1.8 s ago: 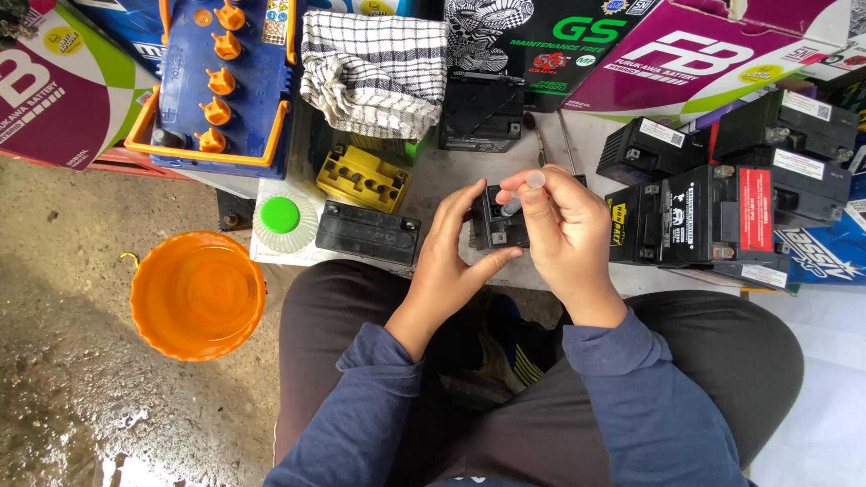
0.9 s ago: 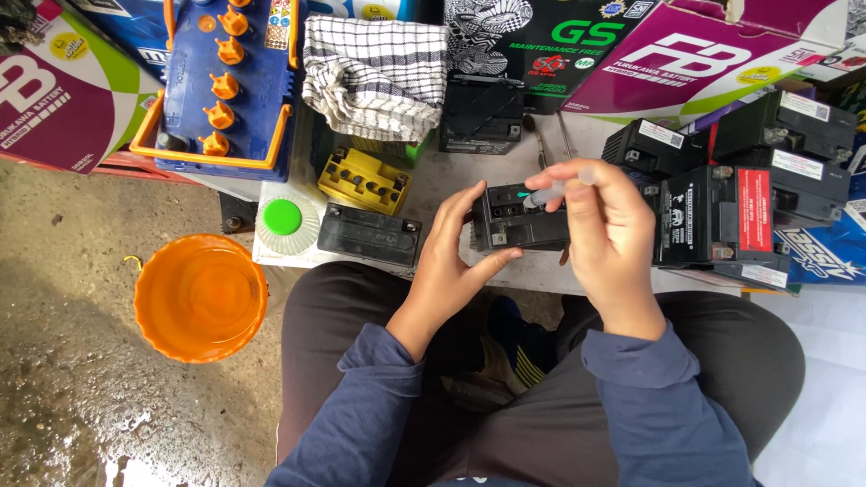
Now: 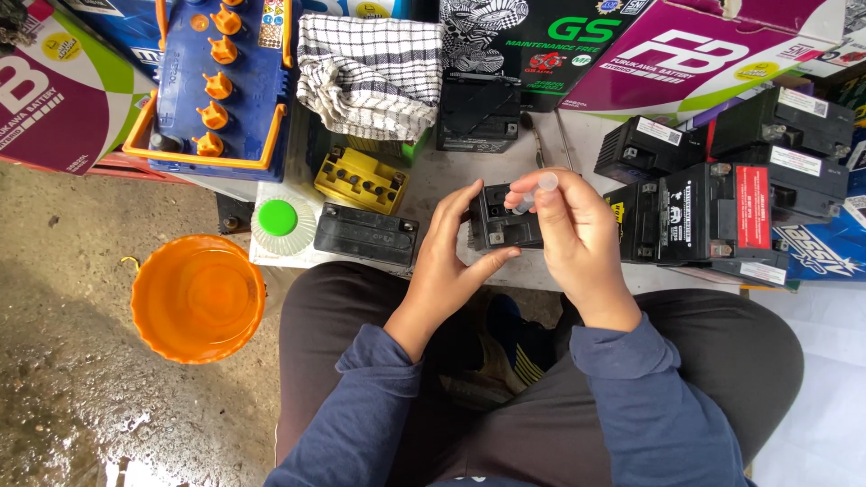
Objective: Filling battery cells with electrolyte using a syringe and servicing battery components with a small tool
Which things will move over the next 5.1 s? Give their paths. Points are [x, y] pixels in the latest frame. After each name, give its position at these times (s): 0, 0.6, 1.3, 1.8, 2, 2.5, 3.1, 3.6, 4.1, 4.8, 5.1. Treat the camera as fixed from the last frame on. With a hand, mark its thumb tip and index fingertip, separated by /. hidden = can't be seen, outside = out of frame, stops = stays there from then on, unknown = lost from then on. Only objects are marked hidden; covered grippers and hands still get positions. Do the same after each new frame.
clear plastic syringe: [533, 195] [533, 194] [532, 192] [574, 186] [563, 197] [549, 218] [557, 216] [617, 199] [595, 218] [582, 215] [565, 197]
right hand: [545, 183]/[514, 192] [544, 180]/[513, 194] [542, 177]/[511, 193] [592, 180]/[577, 164] [574, 193]/[555, 187] [553, 213]/[530, 213] [562, 208]/[532, 211] [622, 205]/[621, 173] [606, 212]/[569, 209] [589, 209]/[561, 201] [571, 198]/[558, 175]

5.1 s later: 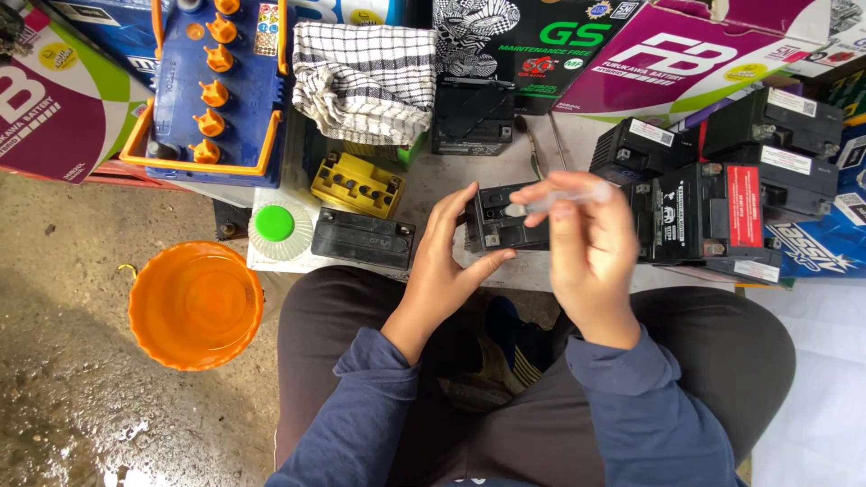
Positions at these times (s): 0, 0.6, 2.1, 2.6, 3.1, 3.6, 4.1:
clear plastic syringe: [558, 200] [524, 189] [533, 202] [533, 228] stops
right hand: [563, 201]/[550, 178] [530, 188]/[510, 173] [543, 202]/[554, 164] [532, 228]/[520, 220] [543, 230]/[511, 214] [551, 229]/[514, 211] [552, 234]/[512, 215]

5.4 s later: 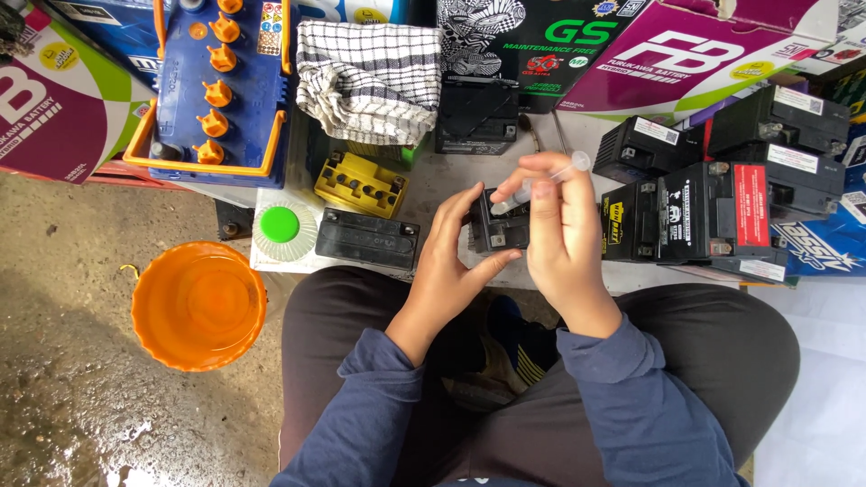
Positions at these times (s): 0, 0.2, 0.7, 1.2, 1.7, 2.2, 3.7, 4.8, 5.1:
clear plastic syringe: [539, 185] [538, 186] [527, 174] [536, 177] [515, 184] [517, 182] [535, 185] [531, 207] [528, 212]
right hand: [543, 183]/[521, 163] [544, 179]/[521, 171] [551, 176]/[510, 193] [577, 157]/[530, 207] [548, 142]/[489, 162] [543, 145]/[494, 157] [548, 161]/[530, 157] [544, 199]/[524, 185] [542, 206]/[515, 187]

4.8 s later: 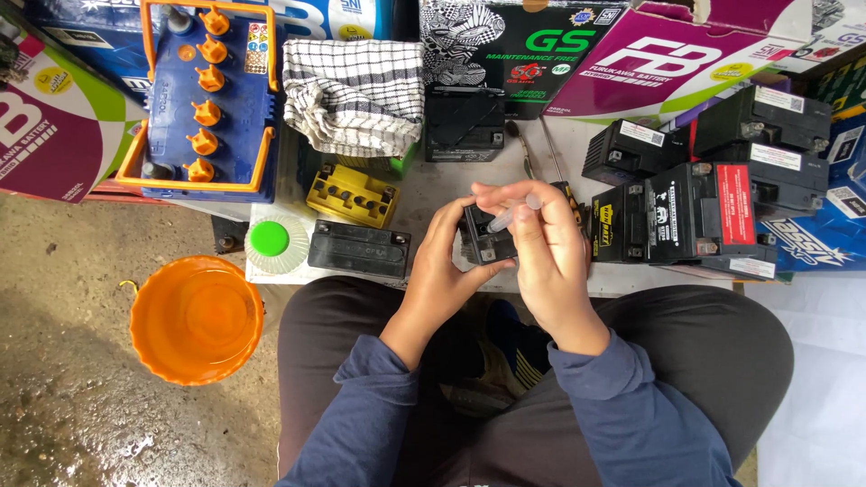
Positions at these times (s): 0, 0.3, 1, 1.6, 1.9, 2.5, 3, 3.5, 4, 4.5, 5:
right hand: [527, 205]/[507, 192] [524, 212]/[498, 194] [506, 218]/[497, 204] [503, 211]/[492, 203] [503, 210]/[491, 201] [508, 205]/[492, 202] [511, 205]/[494, 206] [512, 204]/[494, 208] [518, 205]/[501, 212] [521, 205]/[502, 214] [515, 216]/[499, 211]

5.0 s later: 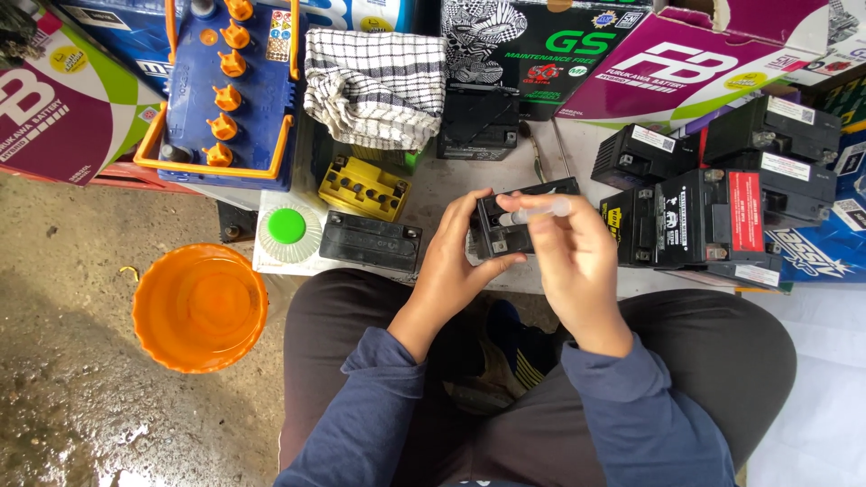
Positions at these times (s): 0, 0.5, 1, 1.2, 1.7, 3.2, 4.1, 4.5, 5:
clear plastic syringe: [534, 212] [543, 217] [532, 227] [530, 232] [535, 227] [655, 166] [606, 189] stops
right hand: [533, 212]/[517, 208] [541, 226]/[533, 212] [524, 227]/[513, 216] [529, 232]/[516, 219] [537, 225]/[519, 215] [713, 135]/[652, 195] [644, 164]/[592, 215] [644, 158]/[595, 209] [642, 156]/[595, 208]

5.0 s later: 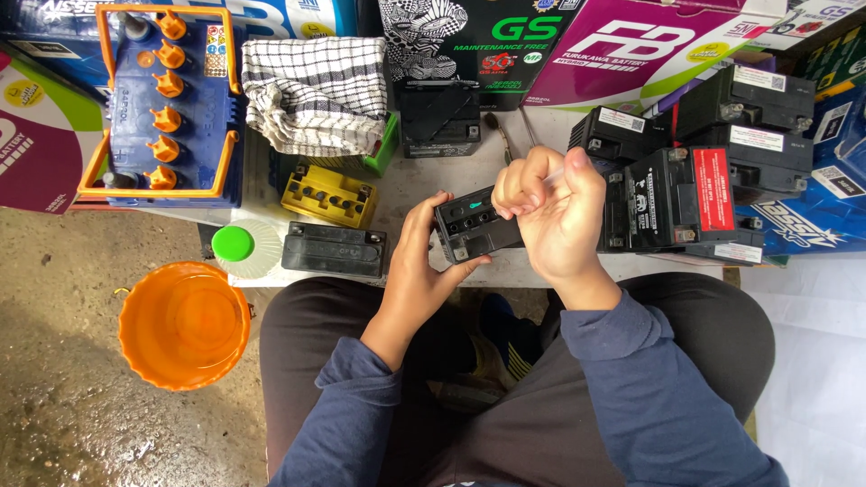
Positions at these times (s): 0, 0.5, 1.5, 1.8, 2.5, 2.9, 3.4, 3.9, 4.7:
clear plastic syringe: [551, 179] [550, 181] [552, 180] [551, 181] [508, 183] [508, 198] [509, 196] [508, 190] [511, 186]
right hand: [582, 147]/[544, 204] [579, 149]/[543, 203] [578, 152]/[545, 203] [578, 152]/[545, 203] [513, 182]/[488, 188] [512, 201]/[482, 197] [519, 195]/[486, 210] [511, 186]/[484, 215] [519, 178]/[487, 219]

